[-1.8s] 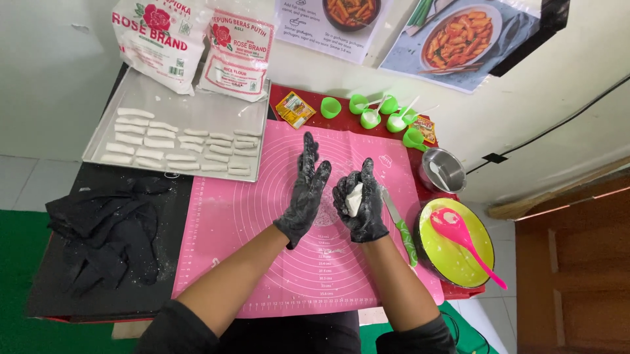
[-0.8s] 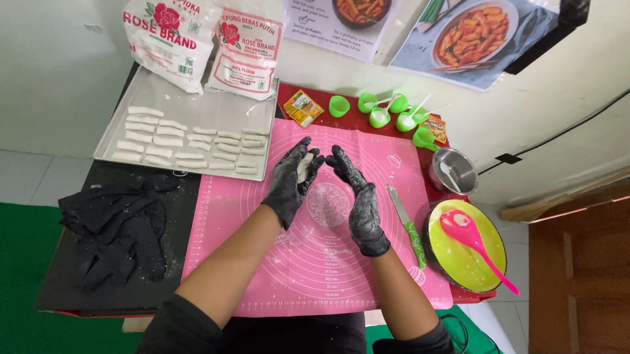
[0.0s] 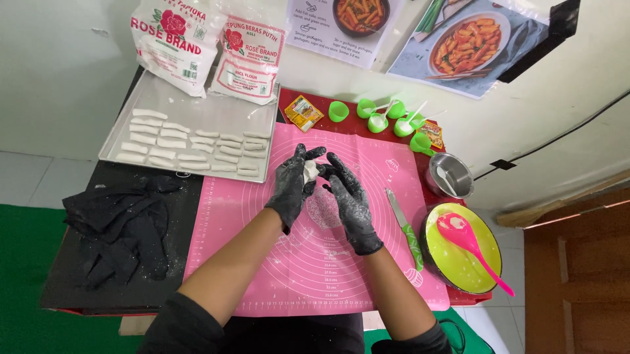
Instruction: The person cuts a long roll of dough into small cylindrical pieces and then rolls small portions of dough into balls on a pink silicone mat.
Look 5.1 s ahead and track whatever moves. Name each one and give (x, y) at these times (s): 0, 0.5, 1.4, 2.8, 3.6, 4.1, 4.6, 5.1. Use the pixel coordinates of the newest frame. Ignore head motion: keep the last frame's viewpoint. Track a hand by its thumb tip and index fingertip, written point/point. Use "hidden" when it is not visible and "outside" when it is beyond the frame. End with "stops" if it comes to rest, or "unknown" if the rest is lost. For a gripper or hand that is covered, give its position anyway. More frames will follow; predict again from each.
white dough lump: (310, 171) (324, 178) (336, 175) (320, 173) (322, 169) (309, 156) (303, 151) (322, 169)
small white dough piece: hidden hidden hidden hidden hidden (352, 169) (342, 177) (334, 185)
left hand: (305, 146)/(322, 150) (315, 145)/(334, 148) (320, 149)/(339, 150) (324, 164)/(324, 181) (342, 179)/(340, 167) (320, 151)/(318, 147) (293, 132)/(307, 137) (320, 159)/(323, 141)
right hand: (331, 178)/(333, 155) (329, 180)/(336, 157) (340, 171)/(346, 160) (329, 189)/(330, 164) (332, 183)/(337, 166) (359, 165)/(351, 157) (345, 175)/(339, 163) (341, 176)/(348, 150)

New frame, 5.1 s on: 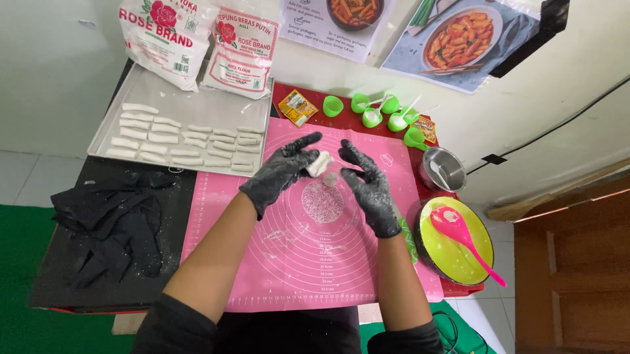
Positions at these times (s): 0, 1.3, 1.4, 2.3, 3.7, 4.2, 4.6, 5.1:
left hand: (317, 153)/(320, 135) (323, 165)/(328, 157) (332, 169)/(334, 159) (335, 167)/(332, 158) (338, 169)/(334, 163) stops
right hand: (338, 170)/(344, 144) (328, 181)/(336, 146) (330, 181)/(338, 147) (316, 186)/(332, 155) (328, 183)/(336, 160) (324, 185)/(336, 160) (321, 187)/(337, 162) (336, 178)/(342, 155)

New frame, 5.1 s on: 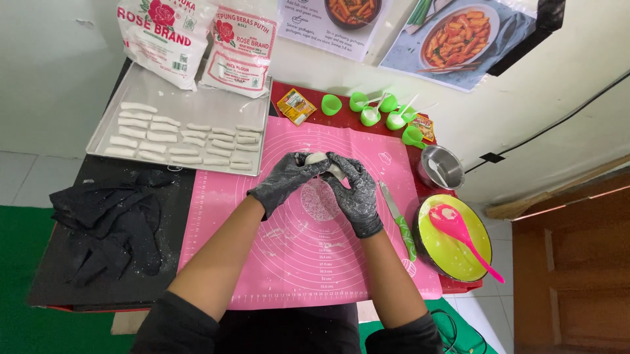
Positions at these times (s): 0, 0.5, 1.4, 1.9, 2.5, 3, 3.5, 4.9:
white dough lump: (316, 159) (315, 162) (341, 161) (396, 158) (391, 158) (385, 162) stops
small white dough piece: (337, 172) (337, 176) hidden hidden (400, 161) (397, 166) (393, 173) (393, 173)
left hand: (332, 164)/(328, 164) (331, 169)/(330, 163) (318, 161)/(327, 146) (325, 173)/(324, 147) (340, 195)/(337, 174) (336, 192)/(338, 173) (335, 192)/(338, 148) (248, 117)/(250, 99)
right hand: (333, 176)/(339, 153) (323, 180)/(329, 166) (339, 163)/(338, 157) (380, 154)/(399, 151) (405, 155)/(409, 149) (399, 159)/(402, 160) (401, 159)/(404, 155) (298, 204)/(304, 170)

